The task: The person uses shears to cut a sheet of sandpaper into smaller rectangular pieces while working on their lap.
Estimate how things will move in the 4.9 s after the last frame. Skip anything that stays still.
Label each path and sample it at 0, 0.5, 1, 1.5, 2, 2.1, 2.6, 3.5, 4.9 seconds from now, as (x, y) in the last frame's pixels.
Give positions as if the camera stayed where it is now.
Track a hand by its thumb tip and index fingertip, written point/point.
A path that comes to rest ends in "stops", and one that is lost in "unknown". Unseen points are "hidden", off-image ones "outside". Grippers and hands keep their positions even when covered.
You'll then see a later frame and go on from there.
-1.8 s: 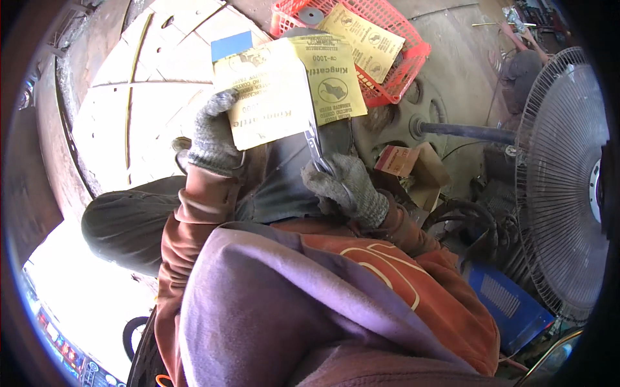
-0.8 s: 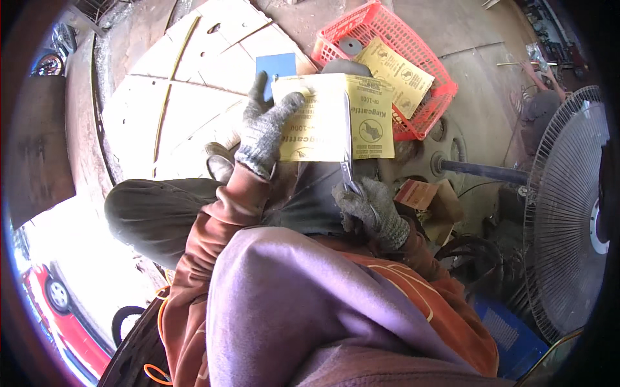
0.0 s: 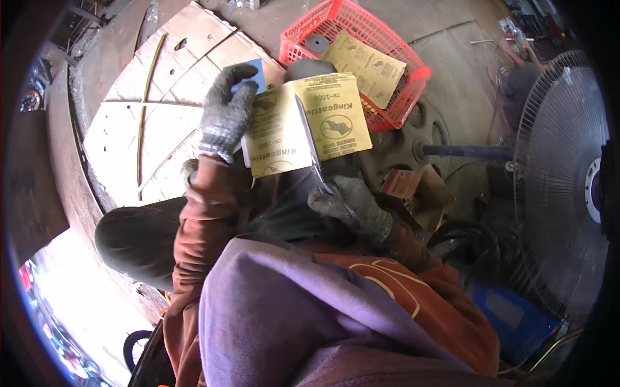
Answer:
yellow sandpaper sheet: (305, 124) (283, 112) (270, 113) (305, 125) (307, 126) (306, 128) (303, 130) (302, 130) (317, 127)
left hand: (255, 83)/(257, 76) (356, 147)/(373, 79) (351, 128)/(363, 58) (274, 110)/(271, 87) (288, 103)/(291, 83) (287, 110)/(291, 85) (281, 105)/(280, 90) (284, 102)/(280, 97) (306, 161)/(290, 77)
right hand: (311, 202)/(320, 204) (308, 203)/(308, 175) (313, 201)/(316, 186) (312, 201)/(323, 206) (318, 199)/(327, 203) (319, 200)/(326, 201) (319, 198)/(327, 202) (320, 199)/(325, 201) (321, 193)/(328, 206)

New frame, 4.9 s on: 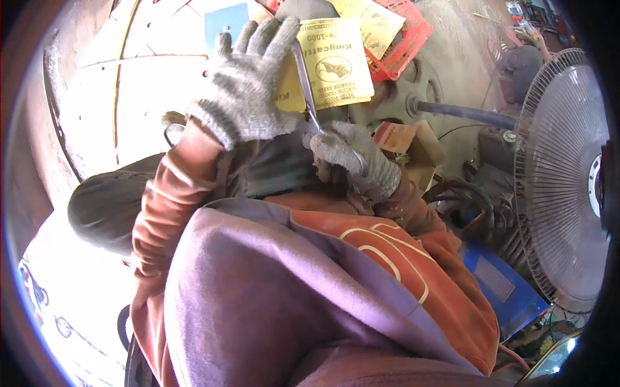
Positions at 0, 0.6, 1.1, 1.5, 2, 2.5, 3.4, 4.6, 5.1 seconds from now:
metal shears: (313, 120) (313, 121) (313, 121) (327, 109) (320, 109) (309, 101) (295, 84) (287, 65) (285, 60)
yellow sandpaper sheet: (310, 66) (285, 73) (286, 76) (291, 73) (288, 80) (282, 85) (274, 82) (260, 90) (256, 93)
left hand: (295, 105)/(282, 10) (261, 81)/(264, 66) (261, 104)/(262, 80) (278, 74)/(277, 55) (276, 84)/(278, 70) (266, 91)/(264, 76) (254, 96)/(255, 82) (255, 102)/(253, 87) (259, 97)/(258, 83)
right hand: (312, 141)/(319, 155) (315, 146)/(312, 155) (299, 158)/(309, 158) (319, 146)/(316, 145) (314, 142)/(312, 152) (301, 144)/(300, 147) (287, 121)/(289, 137) (280, 106)/(281, 118) (278, 103)/(277, 107)

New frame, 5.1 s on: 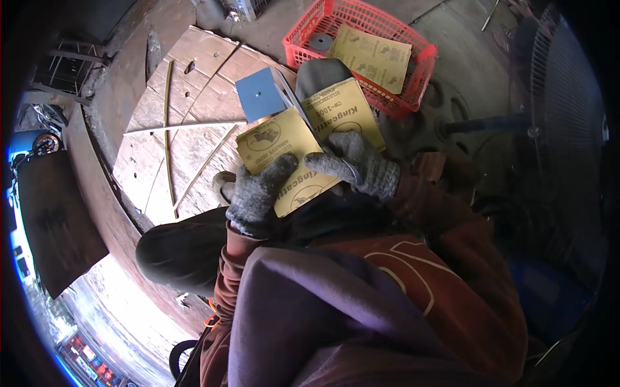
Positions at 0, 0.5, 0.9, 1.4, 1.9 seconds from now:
metal shears: (308, 122) (303, 120) (309, 125) (349, 97) hidden
yellow sandpaper sheet: (289, 157) (286, 159) (251, 156) (315, 135) (207, 141)
yellow sandpaper piece: (343, 112) (343, 112) (343, 112) (363, 95) (233, 97)
left hand: (291, 161)/(290, 146) (288, 163)/(287, 147) (260, 153)/(272, 133) (320, 142)/(315, 123) (197, 155)/(200, 146)
right hand: (309, 162)/(312, 164) (302, 151)/(302, 149) (319, 156)/(315, 157) (379, 123)/(368, 139) (376, 77)/(386, 71)

